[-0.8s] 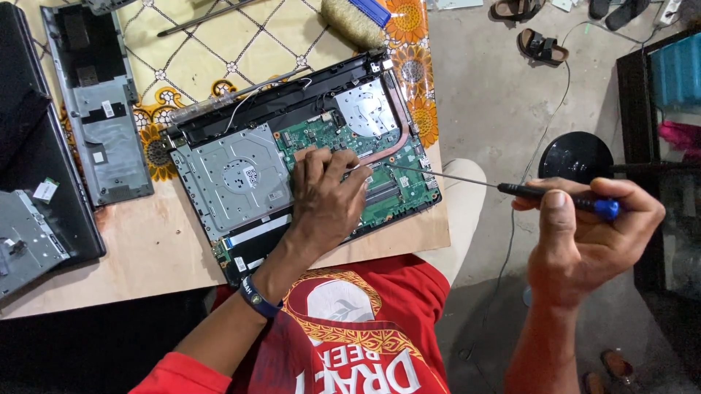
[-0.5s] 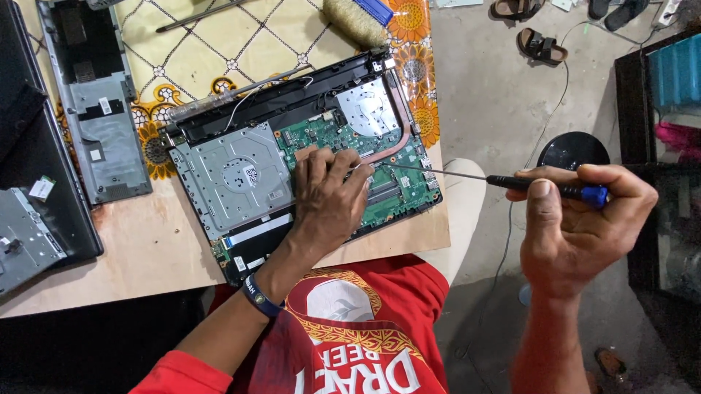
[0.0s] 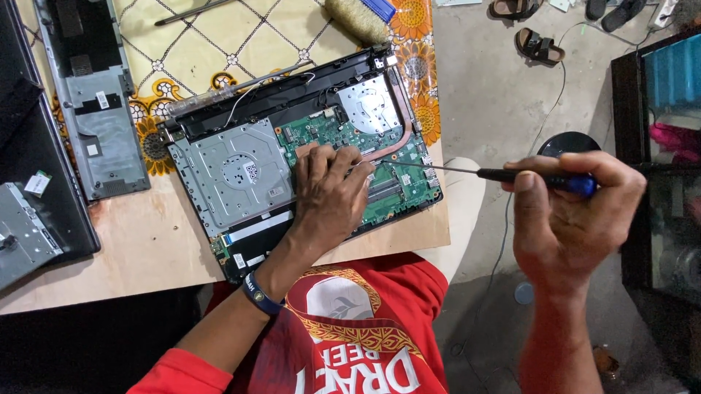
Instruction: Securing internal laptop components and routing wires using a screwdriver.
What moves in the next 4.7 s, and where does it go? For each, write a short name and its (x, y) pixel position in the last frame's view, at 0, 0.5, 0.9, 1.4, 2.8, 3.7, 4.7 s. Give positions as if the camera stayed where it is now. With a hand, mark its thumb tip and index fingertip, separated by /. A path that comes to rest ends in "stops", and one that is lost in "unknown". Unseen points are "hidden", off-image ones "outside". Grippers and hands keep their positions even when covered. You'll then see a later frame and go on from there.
black and blue screwdriver: (491, 174) (426, 170) (438, 169) (457, 174) (493, 191) (497, 189) (513, 190)
left hand: (362, 181)/(369, 167) (368, 165)/(370, 157) (366, 165)/(367, 159) (370, 166)/(370, 157) (371, 167)/(372, 158) (372, 164)/(372, 158) (370, 160)/(367, 162)
right hand: (530, 172)/(567, 167) (428, 185)/(435, 161) (454, 182)/(463, 157) (482, 185)/(505, 162) (531, 205)/(561, 200) (536, 201)/(569, 198) (553, 198)/(585, 198)

